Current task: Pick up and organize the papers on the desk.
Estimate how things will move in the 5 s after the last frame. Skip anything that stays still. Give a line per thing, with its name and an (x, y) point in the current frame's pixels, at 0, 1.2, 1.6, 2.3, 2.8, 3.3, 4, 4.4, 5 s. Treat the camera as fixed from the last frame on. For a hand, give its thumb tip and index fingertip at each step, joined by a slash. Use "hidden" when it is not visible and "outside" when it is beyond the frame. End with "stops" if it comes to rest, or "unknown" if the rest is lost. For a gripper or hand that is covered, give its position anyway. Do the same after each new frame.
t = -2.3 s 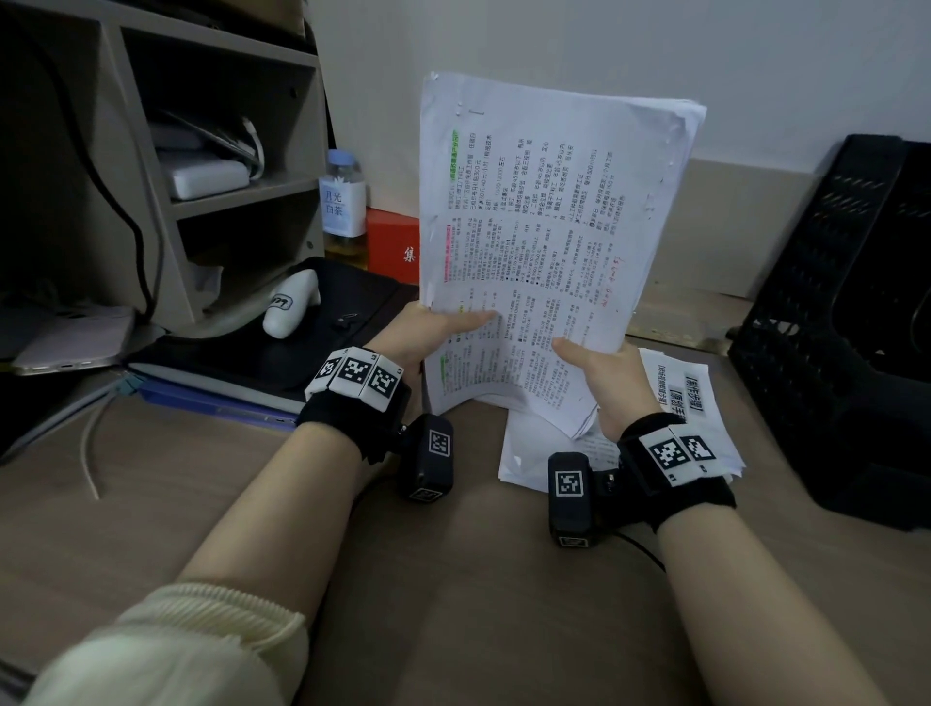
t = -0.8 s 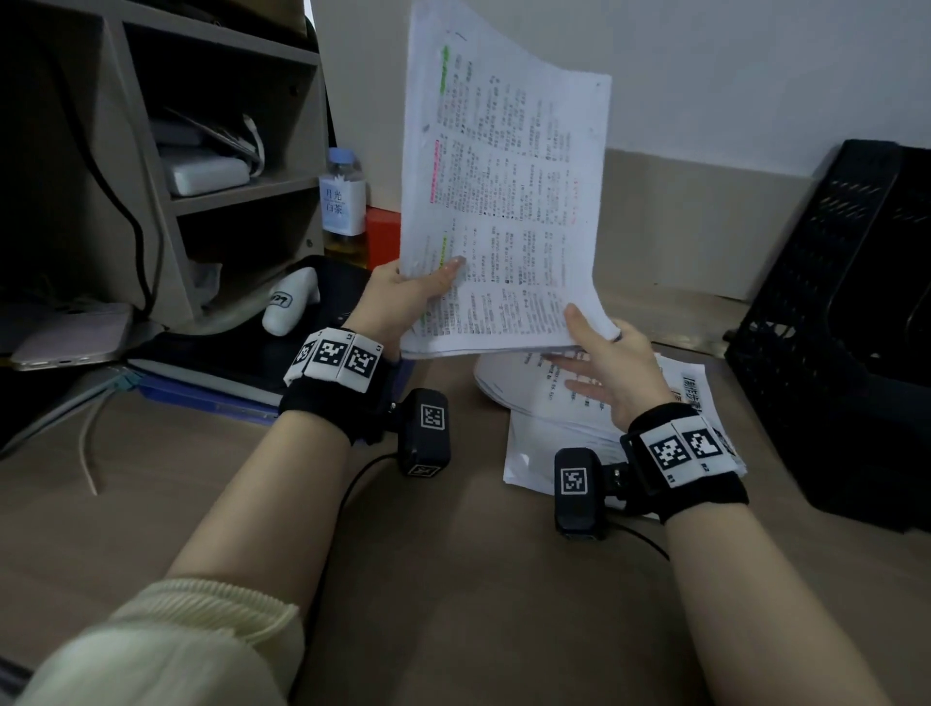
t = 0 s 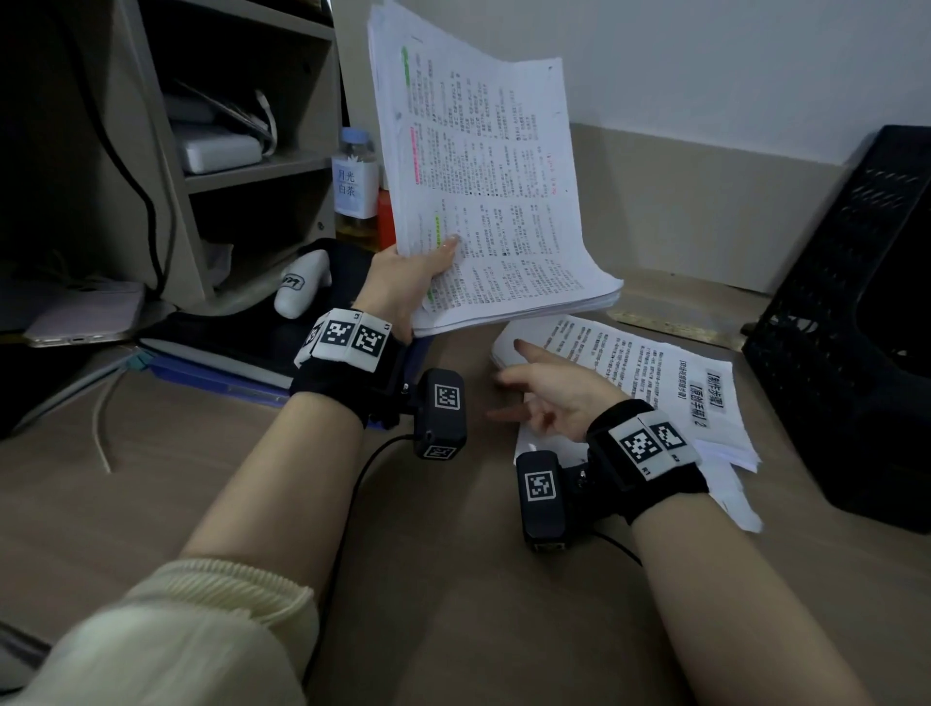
thick stack of printed papers with highlights: (484, 182) (497, 180) (494, 181) (492, 175) (492, 174) (490, 180) (482, 184) (490, 192) (507, 264)
stapled document with bold bracketed headings: (633, 376) (633, 376) (639, 378) (629, 372) (562, 350) (555, 341) (570, 350) (562, 362) (591, 355)
left hand: (459, 246)/(452, 241) (468, 245)/(463, 240) (467, 246)/(463, 240) (466, 239)/(461, 236) (464, 235)/(460, 232) (461, 243)/(457, 239) (458, 249)/(451, 244) (463, 254)/(456, 250) (477, 298)/(463, 295)
right hand: (498, 376)/(514, 339) (544, 369)/(530, 360) (517, 407)/(489, 386) (534, 370)/(529, 357) (555, 368)/(548, 331) (573, 361)/(566, 319) (517, 354)/(548, 392) (581, 362)/(607, 365) (634, 363)/(643, 366)

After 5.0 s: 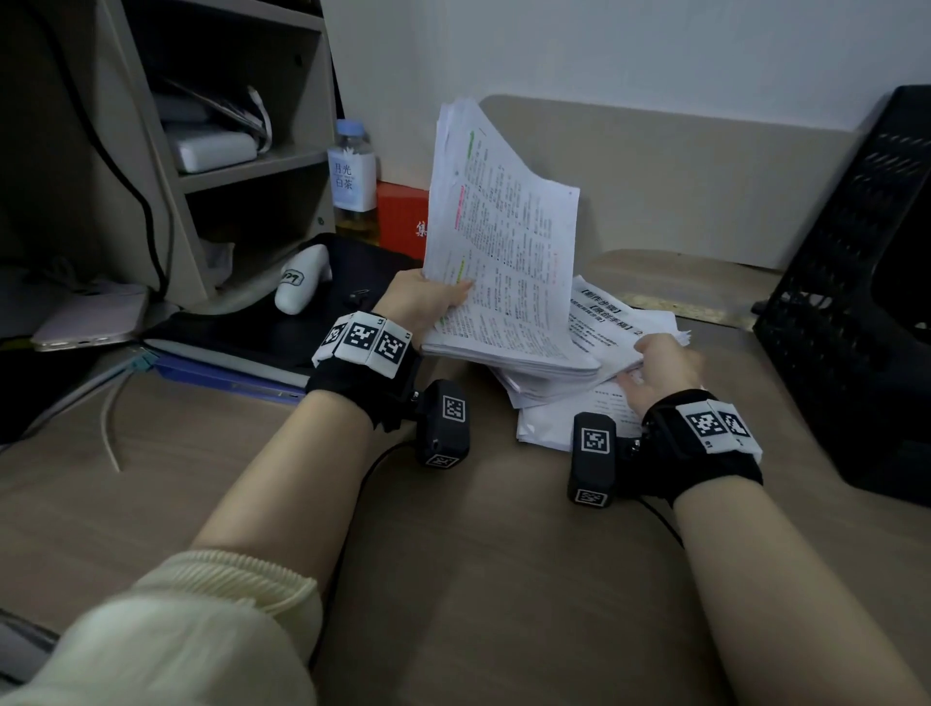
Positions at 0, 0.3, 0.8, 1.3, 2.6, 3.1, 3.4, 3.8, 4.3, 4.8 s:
thick stack of printed papers with highlights: (505, 250) (502, 256) (501, 253) (502, 254) (466, 259) (485, 203) (500, 159) (487, 348) (490, 345) (603, 187)
stapled document with bold bracketed headings: (589, 338) (593, 333) (591, 333) (601, 326) (666, 183) (531, 269) (559, 257) (552, 244) (578, 242) (611, 179)
left hand: (476, 285)/(462, 284) (478, 292)/(459, 291) (473, 292)/(457, 289) (473, 290)/(460, 290) (456, 287)/(436, 289) unknown
right hand: (639, 346)/(649, 349) (623, 353)/(628, 342) (602, 359)/(606, 359) (619, 373)/(608, 354) (704, 275)/(687, 274) (616, 324)/(612, 334) (634, 329)/(636, 338) (598, 312)/(599, 303) (612, 308)/(623, 277) (656, 268)/(681, 227)

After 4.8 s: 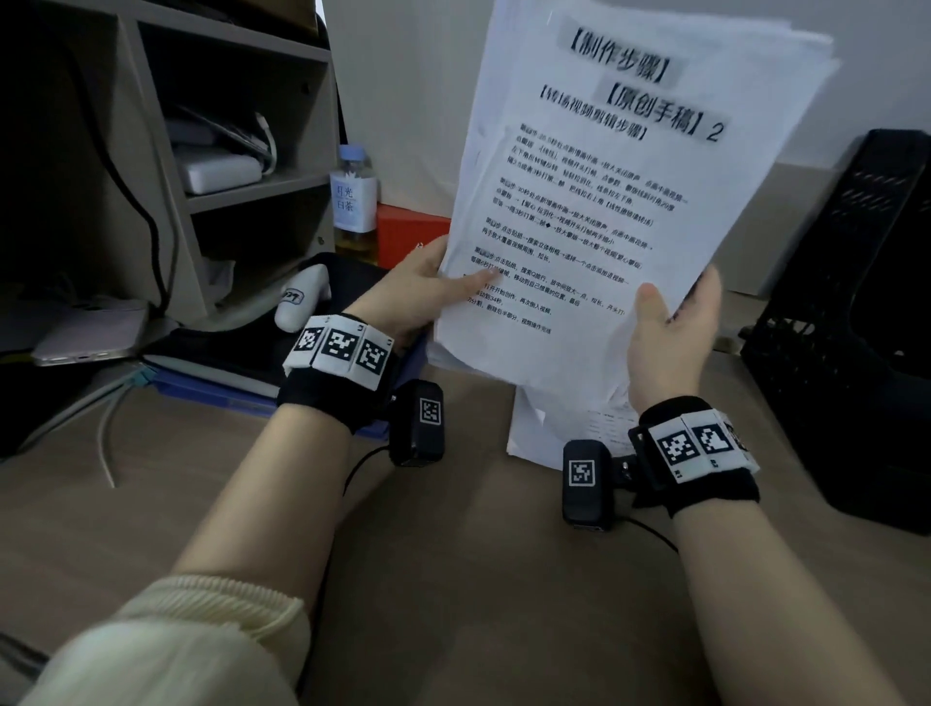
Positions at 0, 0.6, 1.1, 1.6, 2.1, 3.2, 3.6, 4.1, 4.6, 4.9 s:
thick stack of printed papers with highlights: (596, 218) (558, 244) (566, 243) (568, 252) (562, 234) (549, 247) (518, 280) (531, 267) (503, 282) (500, 283)
stapled document with bold bracketed headings: (604, 211) (558, 244) (569, 246) (573, 254) (565, 234) (552, 247) (525, 275) (538, 262) (517, 282) (514, 283)
stapled exam paper with small pictures: (567, 426) (567, 426) (567, 426) (567, 426) (567, 426) (567, 426) (567, 426) (567, 426) (567, 426) (607, 390)
left hand: (490, 278)/(494, 252) (496, 302)/(489, 259) (506, 233)/(461, 204) (511, 258)/(476, 237) (510, 298)/(501, 283) (520, 307)/(481, 302) (485, 294)/(479, 288) (483, 299)/(481, 279) (478, 314)/(480, 298) (476, 315)/(478, 298)
right hand: (647, 296)/(670, 257) (612, 301)/(629, 260) (614, 273)/(633, 262) (635, 265)/(632, 268) (595, 285)/(594, 294) (564, 362)/(568, 343) (578, 332)/(578, 315) (591, 317)/(593, 306) (651, 367)/(660, 360) (648, 378)/(664, 378)

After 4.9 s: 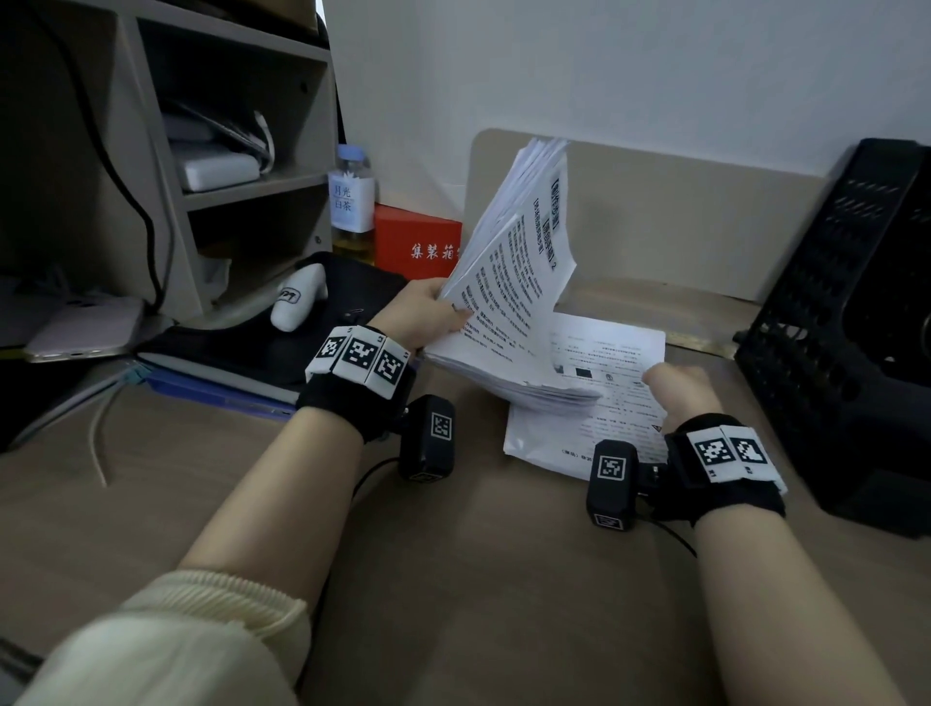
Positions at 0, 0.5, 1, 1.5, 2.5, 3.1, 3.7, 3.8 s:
thick stack of printed papers with highlights: (498, 284) (493, 280) (489, 280) (488, 281) (486, 280) (484, 282) (479, 266) (474, 256)
stapled document with bold bracketed headings: (512, 284) (509, 280) (505, 280) (504, 281) (500, 280) (499, 282) (495, 266) (489, 256)
stapled exam paper with small pictures: (605, 390) (563, 408) (549, 416) (549, 418) (547, 416) (545, 412) (562, 346) (584, 324)
left hand: (474, 316)/(475, 298) (469, 315)/(471, 297) (464, 316)/(467, 300) (464, 312)/(464, 296) (461, 317)/(462, 299) (460, 319)/(460, 302) (456, 301)/(456, 283) (450, 288)/(450, 271)
right hand: (643, 380)/(660, 381) (628, 388)/(642, 382) (611, 383)/(614, 397) (604, 375)/(608, 371) (606, 376)/(606, 378) (610, 378)/(615, 382) (624, 377)/(614, 373) (644, 366)/(633, 364)

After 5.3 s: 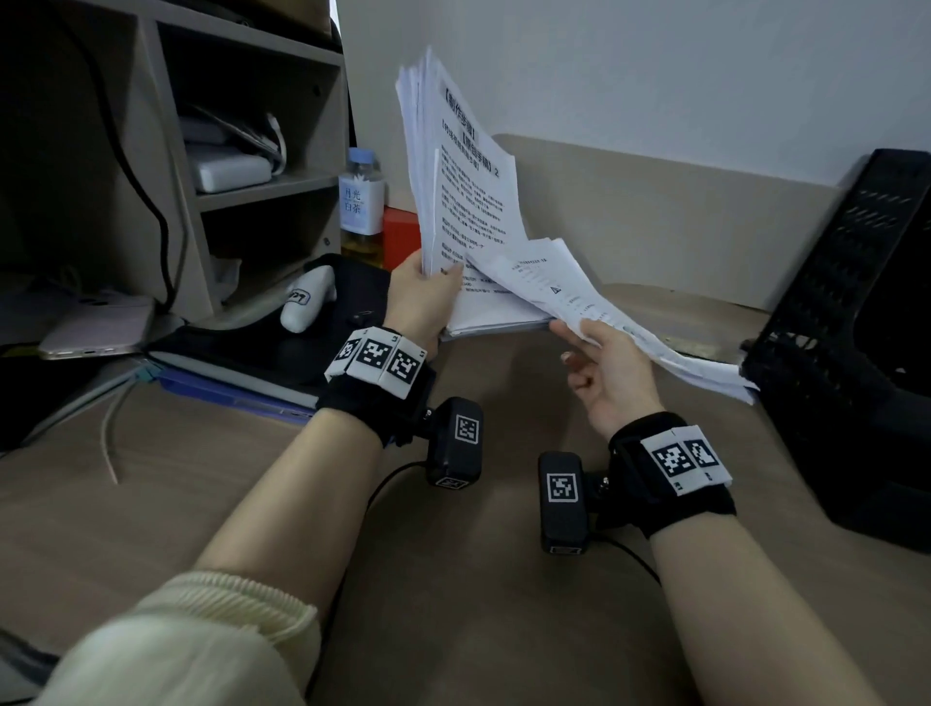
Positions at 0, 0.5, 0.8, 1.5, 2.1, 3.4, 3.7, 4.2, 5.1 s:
thick stack of printed papers with highlights: (458, 211) (437, 200) (437, 197) (413, 198) (403, 195) (452, 220) (450, 221) (455, 226) (535, 229)
stapled document with bold bracketed headings: (477, 197) (455, 175) (461, 172) (427, 172) (413, 173) (461, 212) (457, 207) (457, 197) hidden
stapled exam paper with small pictures: (596, 313) (592, 288) (591, 285) (572, 276) (548, 281) (535, 230) (537, 228) (558, 225) (552, 222)
left hand: (461, 266)/(455, 250) (466, 238)/(462, 230) (482, 234)/(473, 230) (467, 270)/(440, 242) (446, 264)/(419, 239) (497, 274)/(477, 251) (493, 269)/(475, 251) (482, 233)/(486, 239) (504, 280)/(476, 258)
right hand: (581, 324)/(574, 309) (543, 324)/(541, 321) (541, 320)/(536, 322) (527, 344)/(541, 339) (622, 342)/(613, 333) (577, 310)/(555, 318) (573, 309)/(567, 308) (571, 318)/(607, 293) (664, 318)/(679, 294)

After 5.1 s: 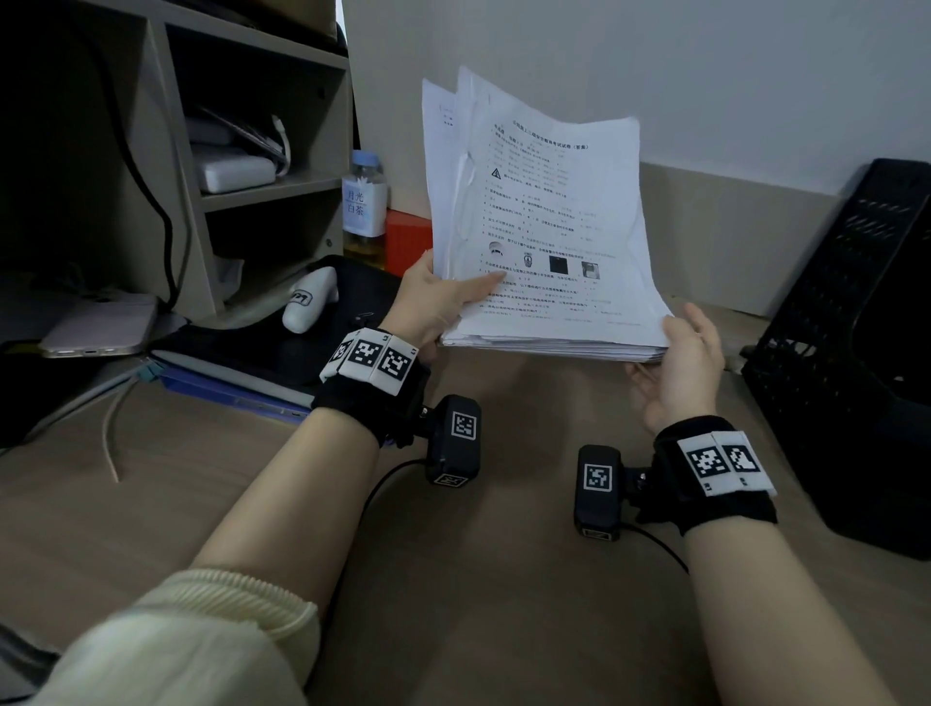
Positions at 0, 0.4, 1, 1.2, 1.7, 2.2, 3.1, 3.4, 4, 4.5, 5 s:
thick stack of printed papers with highlights: (535, 233) (536, 231) (541, 226) (548, 235) (558, 215) (582, 226) (574, 257) stops
stapled exam paper with small pictures: (553, 226) (554, 224) (555, 219) (563, 233) (575, 220) (604, 233) (571, 265) (571, 263) (567, 261) (571, 263) (576, 264)
left hand: (504, 283)/(476, 260) (503, 283)/(483, 257) (497, 282)/(475, 255) (501, 289)/(484, 257) (504, 292)/(485, 253) (513, 310)/(507, 278) (525, 279)/(500, 245) (518, 307)/(513, 279) (514, 294)/(509, 279) (513, 318)/(506, 303) (516, 327)/(508, 308)
right hand: (662, 323)/(677, 299) (664, 319)/(671, 298) (648, 313)/(638, 314) (620, 335)/(610, 324) (607, 340)/(618, 306) (610, 336)/(631, 301) (644, 284)/(632, 283) (627, 292)/(612, 298) (611, 298)/(604, 305) (590, 322)/(590, 325) (579, 338)/(591, 329)

